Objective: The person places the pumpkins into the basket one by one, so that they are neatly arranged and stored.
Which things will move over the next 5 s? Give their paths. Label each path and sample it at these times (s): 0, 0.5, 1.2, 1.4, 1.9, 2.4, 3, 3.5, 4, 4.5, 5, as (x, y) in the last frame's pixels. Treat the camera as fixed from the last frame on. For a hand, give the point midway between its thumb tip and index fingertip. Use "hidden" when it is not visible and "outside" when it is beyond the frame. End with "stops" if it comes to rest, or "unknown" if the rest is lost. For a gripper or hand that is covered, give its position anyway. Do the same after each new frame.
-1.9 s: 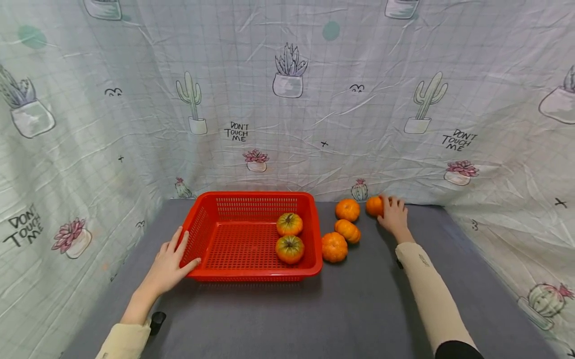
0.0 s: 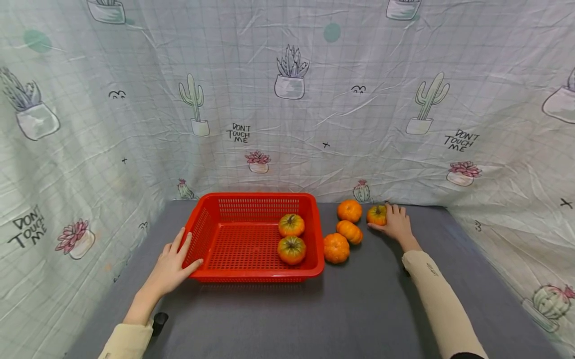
small orange pumpkin with green top: (377, 215) (378, 217) (373, 219) (370, 219) (367, 220) (363, 222) (355, 224) (346, 224) (329, 220) (311, 211) (289, 196)
right hand: (377, 216) (378, 217) (371, 219) (368, 220) (365, 220) (360, 221) (351, 224) (343, 225) (324, 220) (305, 209) (283, 194)

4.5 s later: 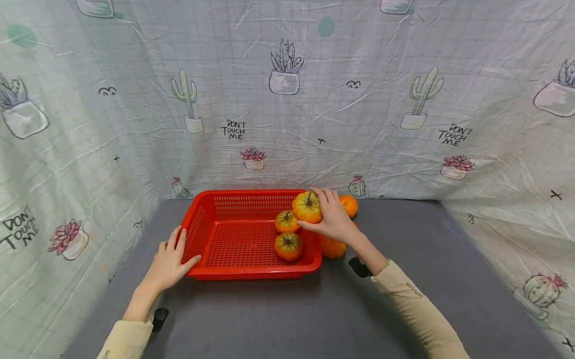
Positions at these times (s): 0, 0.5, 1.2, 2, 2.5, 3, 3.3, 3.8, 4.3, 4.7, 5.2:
small orange pumpkin with green top: (307, 207) (285, 193) (257, 184) (259, 200) (256, 205) (259, 211) (257, 216) (258, 217) (260, 223) stops
right hand: (302, 206) (279, 191) (251, 181) (255, 199) (252, 204) (254, 210) (253, 215) stops

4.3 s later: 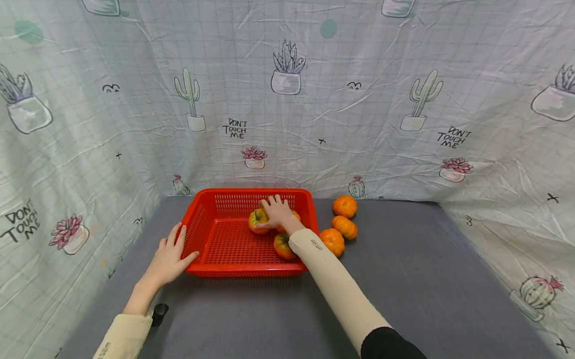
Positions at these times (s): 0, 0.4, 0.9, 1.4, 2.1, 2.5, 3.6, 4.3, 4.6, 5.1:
right hand: (255, 215) (257, 216) (255, 216) (258, 210) (274, 211) (302, 215) (349, 209) (342, 205) stops

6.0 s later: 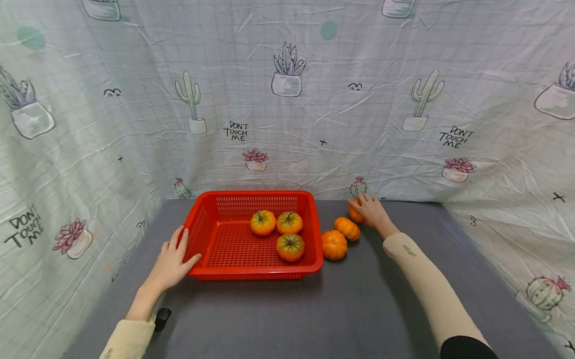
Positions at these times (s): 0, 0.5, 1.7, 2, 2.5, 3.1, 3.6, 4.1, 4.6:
small orange pumpkin with green top: (358, 211) (363, 212) (366, 212) (365, 213) (363, 214) (354, 220) (339, 223) (333, 225) (331, 223)
right hand: (354, 213) (358, 213) (362, 212) (362, 212) (359, 214) (350, 220) (334, 224) (328, 224) (326, 223)

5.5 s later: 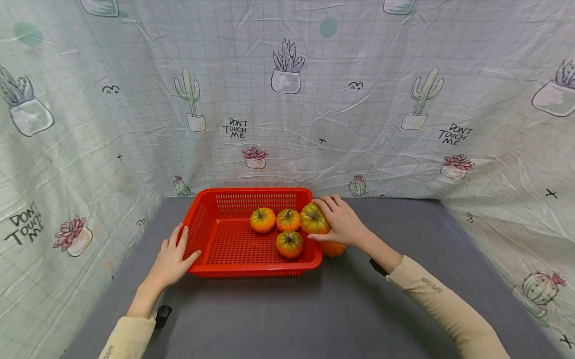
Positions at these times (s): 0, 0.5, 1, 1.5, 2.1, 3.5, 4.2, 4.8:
small orange pumpkin with green top: (314, 219) (292, 221) (264, 218) (248, 210) (246, 225) (260, 243) stops
right hand: (309, 220) (287, 222) (258, 219) (244, 212) (242, 224) (253, 242) (252, 234) (274, 233)

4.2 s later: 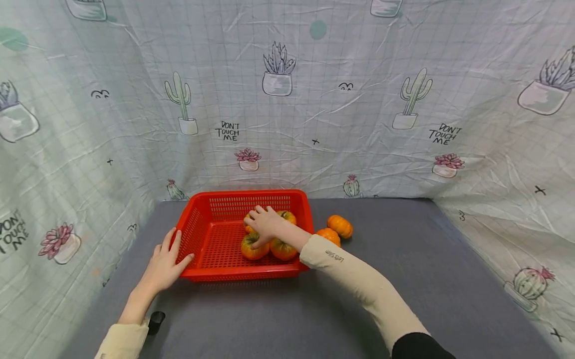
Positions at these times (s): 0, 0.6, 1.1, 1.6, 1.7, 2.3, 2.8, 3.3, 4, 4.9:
right hand: (246, 237) (267, 235) (297, 248) (317, 254) (320, 254) (339, 246) (341, 235) (338, 230) (336, 226) (347, 227)

